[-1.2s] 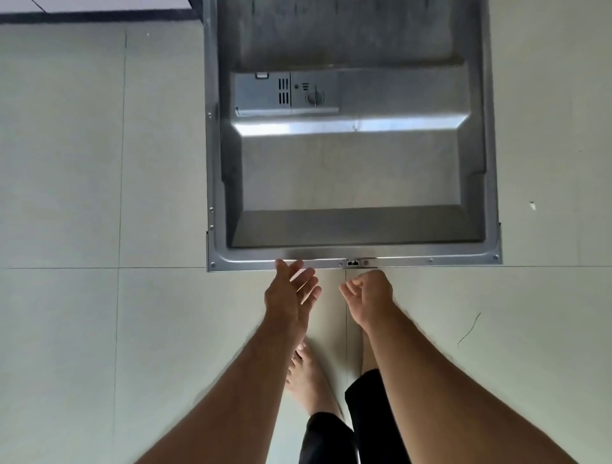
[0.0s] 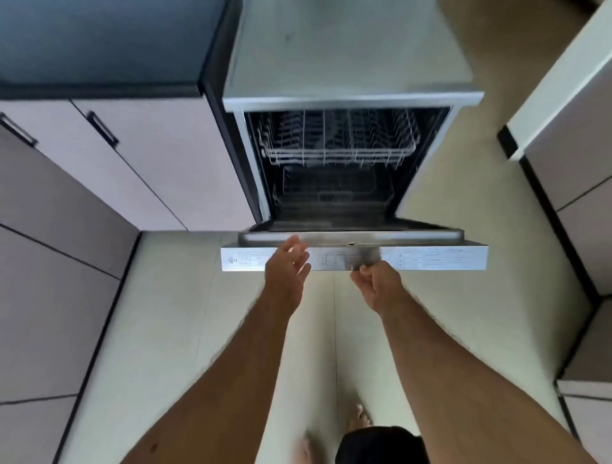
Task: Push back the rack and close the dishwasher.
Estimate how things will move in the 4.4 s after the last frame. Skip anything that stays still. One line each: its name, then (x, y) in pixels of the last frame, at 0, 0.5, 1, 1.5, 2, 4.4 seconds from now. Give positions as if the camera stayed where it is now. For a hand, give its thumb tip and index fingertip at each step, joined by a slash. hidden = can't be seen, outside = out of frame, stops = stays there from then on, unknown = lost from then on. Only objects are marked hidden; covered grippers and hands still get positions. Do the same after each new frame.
stainless steel dishwasher door: (352, 239) (358, 167) (351, 128) (345, 121) (348, 114) (352, 119)
left hand: (297, 250)/(301, 239) (301, 178)/(297, 172) (298, 133)/(298, 124) (294, 83)/(294, 100) (287, 78)/(289, 84) (291, 102)/(296, 118)
right hand: (359, 274)/(360, 264) (366, 190)/(366, 185) (363, 131)/(366, 129) (381, 110)/(380, 109) (392, 111)/(391, 108) (400, 108)/(395, 101)

